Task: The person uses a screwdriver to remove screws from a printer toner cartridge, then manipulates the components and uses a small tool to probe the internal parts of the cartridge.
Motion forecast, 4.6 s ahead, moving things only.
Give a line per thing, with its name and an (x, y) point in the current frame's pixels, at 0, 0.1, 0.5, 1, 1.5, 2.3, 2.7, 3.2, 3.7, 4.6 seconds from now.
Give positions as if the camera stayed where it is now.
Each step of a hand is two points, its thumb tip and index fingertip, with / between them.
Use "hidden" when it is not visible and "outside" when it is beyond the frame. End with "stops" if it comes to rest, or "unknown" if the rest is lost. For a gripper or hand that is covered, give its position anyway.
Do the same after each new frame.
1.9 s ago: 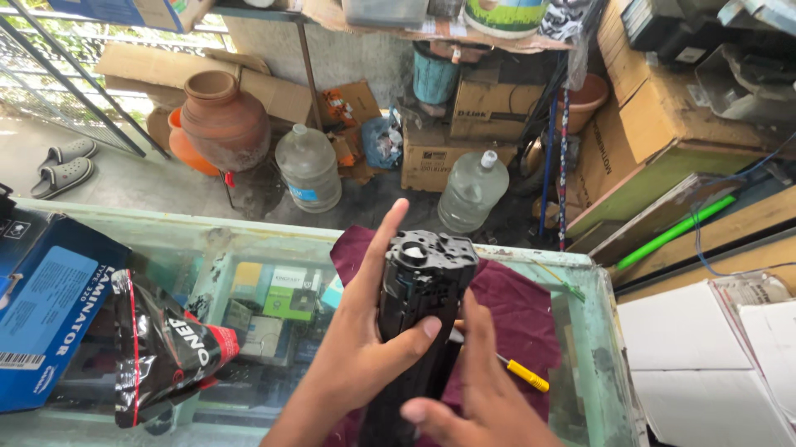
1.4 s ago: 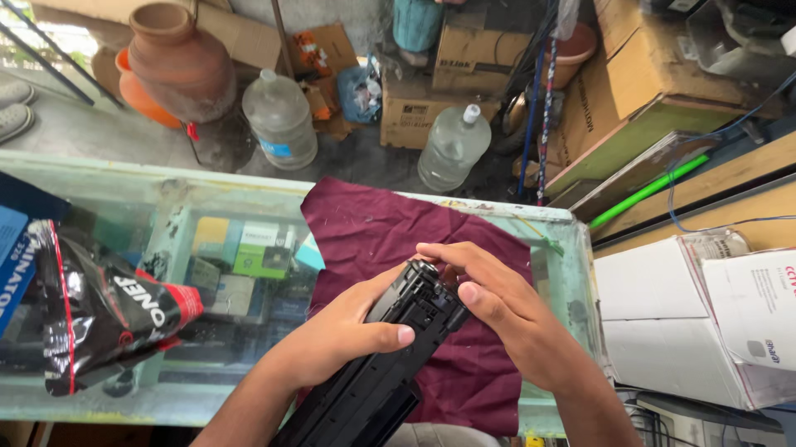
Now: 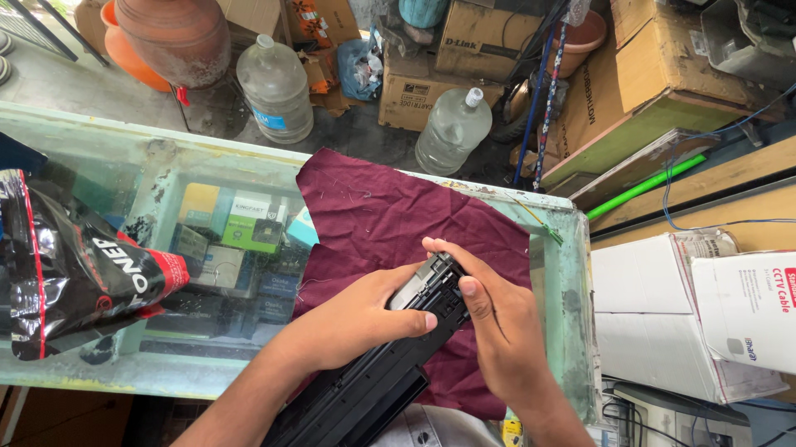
black toner cartridge: (368, 366) (368, 366) (356, 362) (360, 350) (356, 357) (343, 390) (329, 397) (317, 411) (300, 410) (330, 404)
left hand: (430, 327)/(443, 299) (432, 325)/(444, 298) (401, 306)/(430, 300) (386, 284)/(444, 291) (392, 283)/(459, 314) (398, 317)/(447, 356) (389, 310)/(433, 353) (391, 321)/(420, 322) (374, 299)/(394, 377) (366, 305)/(435, 352)
right hand: (466, 274)/(437, 246) (467, 275)/(438, 247) (476, 305)/(444, 242) (476, 301)/(436, 237) (481, 311)/(442, 249) (497, 352)/(445, 265) (487, 342)/(441, 263) (478, 355)/(431, 274) (462, 334)/(434, 274) (451, 330)/(417, 277)

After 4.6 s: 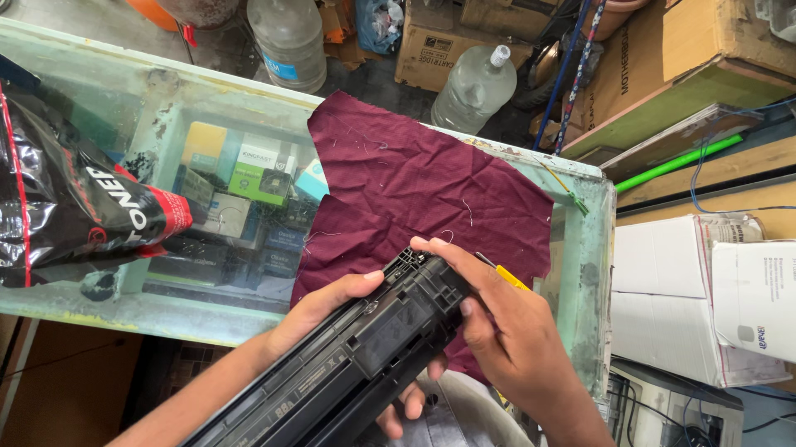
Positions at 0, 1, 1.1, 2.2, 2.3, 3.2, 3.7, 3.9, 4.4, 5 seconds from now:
black toner cartridge: (333, 370) (341, 375) (341, 375) (355, 379) (364, 380) (378, 373) (365, 369) (363, 368) (375, 399) (362, 370)
left hand: (376, 270)/(448, 324) (378, 283)/(447, 343) (379, 283)/(445, 345) (398, 311)/(436, 302) (408, 323)/(433, 304) (449, 326)/(437, 273) (439, 307)/(436, 287) (424, 303)/(442, 297) (425, 364)/(464, 322) (428, 315)/(435, 292)
right hand: (469, 302)/(436, 242) (475, 311)/(440, 255) (477, 309)/(439, 255) (506, 335)/(481, 266) (506, 332)/(470, 265) (513, 298)/(474, 249) (506, 298)/(484, 269) (503, 301)/(481, 261) (532, 402)/(462, 287) (465, 314)/(469, 280)

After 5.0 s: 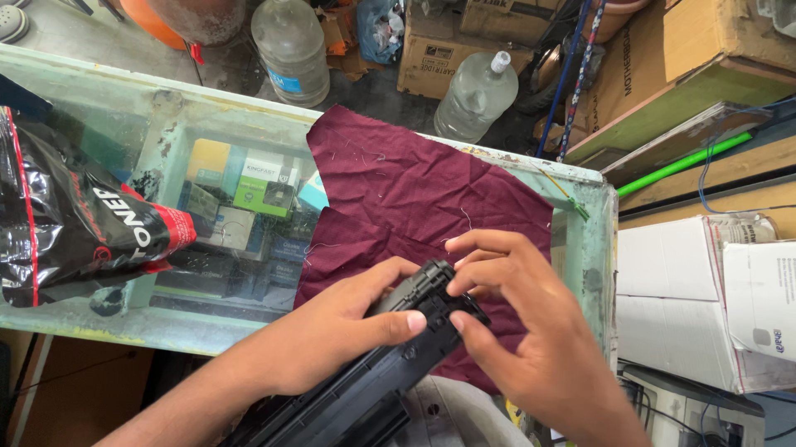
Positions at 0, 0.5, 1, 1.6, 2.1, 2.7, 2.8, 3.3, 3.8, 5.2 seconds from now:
black toner cartridge: (354, 379) (345, 365) (350, 385) (358, 397) (359, 400) (376, 403) (376, 404) (381, 414) (375, 415) (362, 419)
thin screwdriver with green handle and yellow shaft: (570, 199) (570, 199) (582, 201) (541, 272) (526, 260) (510, 274) (512, 278) (500, 276) (515, 286) (564, 348)
left hand: (419, 324)/(430, 300) (393, 304)/(408, 294) (390, 325)/(430, 302) (406, 343)/(443, 309) (411, 348)/(446, 316) (430, 362)/(455, 311) (431, 366)/(455, 314) (446, 383)/(462, 321) (430, 378)/(463, 332) (429, 359)/(465, 346)
right hand: (457, 322)/(460, 288) (554, 243)/(552, 221) (576, 205)/(584, 196) (573, 278)/(534, 250) (545, 264)/(527, 250) (527, 278)/(507, 263) (531, 277)/(511, 266) (497, 268)/(491, 277) (519, 285)/(510, 278) (564, 356)/(556, 332)

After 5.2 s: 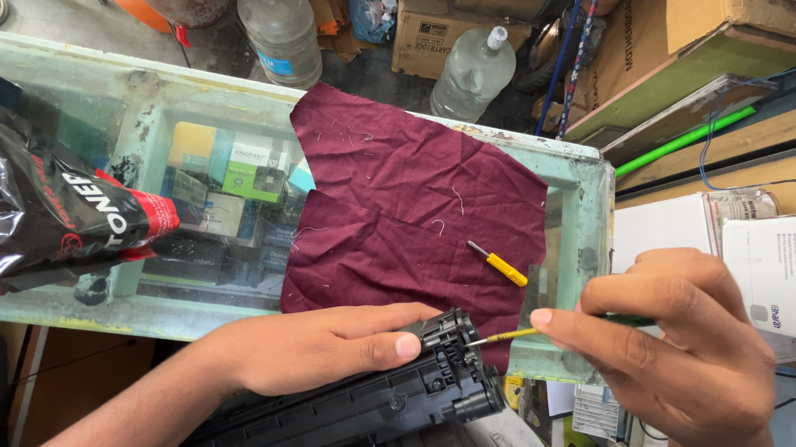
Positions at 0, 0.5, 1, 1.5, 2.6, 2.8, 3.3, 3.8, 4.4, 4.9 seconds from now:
black toner cartridge: (348, 404) (350, 405) (348, 406) (348, 403) (345, 402) (344, 406) (327, 409) (314, 398) (303, 390) (302, 392)
thin screwdriver with green handle and yellow shaft: (553, 328) (547, 334) (546, 332) (545, 331) (502, 298) (491, 301) (494, 289) (549, 294) (471, 293) (477, 276)
left hand: (416, 342)/(456, 328) (411, 340)/(452, 335) (411, 341)/(451, 342) (414, 338)/(454, 337) (415, 333)/(451, 326) (411, 338)/(445, 349) (410, 328)/(431, 355) (390, 287)/(414, 337) (370, 268)/(394, 280) (368, 276)/(391, 282)
right hand: (557, 337)/(548, 312) (569, 368)/(544, 325) (559, 345)/(541, 314) (556, 352)/(537, 318) (510, 301)/(501, 288) (501, 301)/(488, 298) (506, 290)/(492, 287) (567, 306)/(538, 281) (494, 306)/(461, 289) (483, 293)/(459, 270)

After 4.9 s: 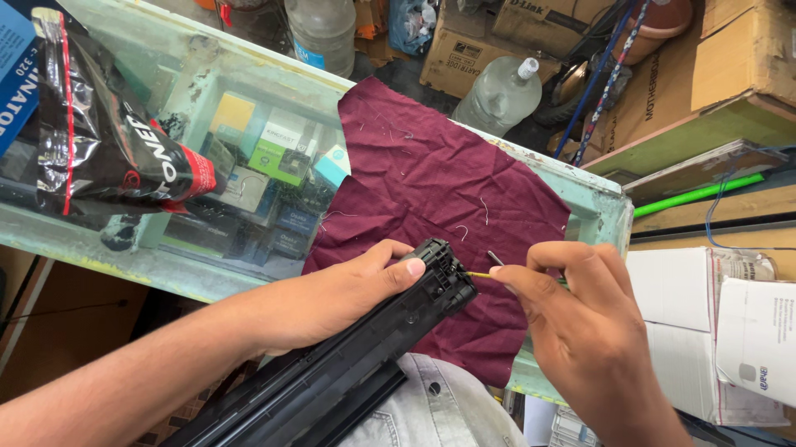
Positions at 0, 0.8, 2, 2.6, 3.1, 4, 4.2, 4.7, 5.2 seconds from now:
black toner cartridge: (333, 363) (342, 357) (350, 349) stops
thin screwdriver with green handle and yellow shaft: (516, 278) (518, 302) (505, 304) (506, 312) (514, 295) (535, 319) (521, 313) (509, 319) (515, 320)
right hand: (517, 296)/(502, 269) (520, 302)/(513, 289) (509, 310)/(499, 289) (512, 316)/(500, 298) (520, 303)/(518, 285) (551, 328)/(536, 310) (533, 319)/(517, 299) (531, 329)/(504, 308) (531, 325)/(510, 311)

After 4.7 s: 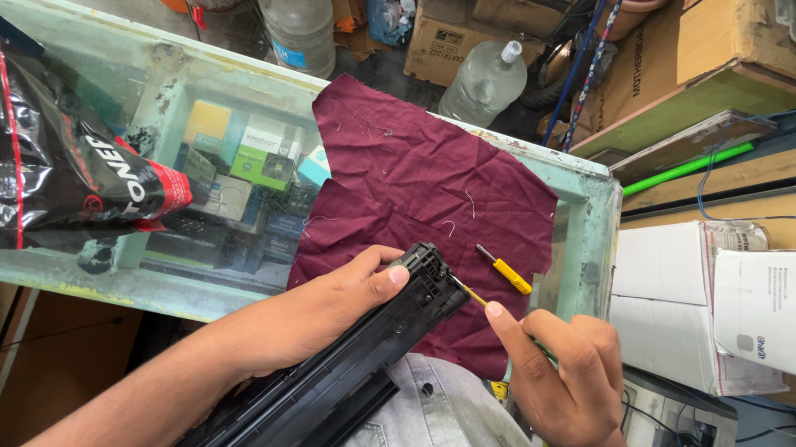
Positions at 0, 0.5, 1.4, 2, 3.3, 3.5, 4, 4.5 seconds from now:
black toner cartridge: (333, 363) (335, 363) (335, 361) (340, 364) (349, 361) (351, 357) (350, 350) (358, 332)
thin screwdriver with green handle and yellow shaft: (500, 317) (506, 317) (502, 288) (516, 306) (511, 331) (506, 326) (506, 302) (515, 260)
left hand: (401, 271)/(423, 278) (406, 272)/(426, 282) (400, 274)/(423, 284) (409, 274)/(428, 286) (392, 273)/(427, 276) (393, 272)/(426, 273) (395, 274)/(407, 250) (404, 262)/(416, 237)
right hand: (523, 324)/(493, 308) (524, 321)/(499, 310) (507, 295)/(505, 274) (520, 315)/(509, 292) (527, 330)/(510, 321) (512, 329)/(507, 312) (503, 306)/(501, 288) (503, 281)/(506, 252)

